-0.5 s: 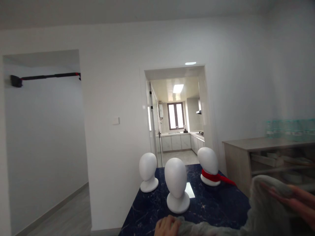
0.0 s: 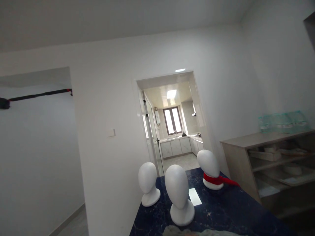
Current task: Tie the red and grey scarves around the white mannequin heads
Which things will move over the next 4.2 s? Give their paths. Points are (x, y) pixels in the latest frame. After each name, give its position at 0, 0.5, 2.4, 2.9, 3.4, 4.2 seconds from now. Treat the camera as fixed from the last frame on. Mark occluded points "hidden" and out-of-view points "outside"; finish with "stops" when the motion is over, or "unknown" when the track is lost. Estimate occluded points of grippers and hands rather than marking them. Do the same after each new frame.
red scarf: hidden hidden hidden outside (177, 198) (178, 195)
grey scarf: (194, 233) (194, 233) (194, 233) (227, 222) (162, 195) (164, 201)

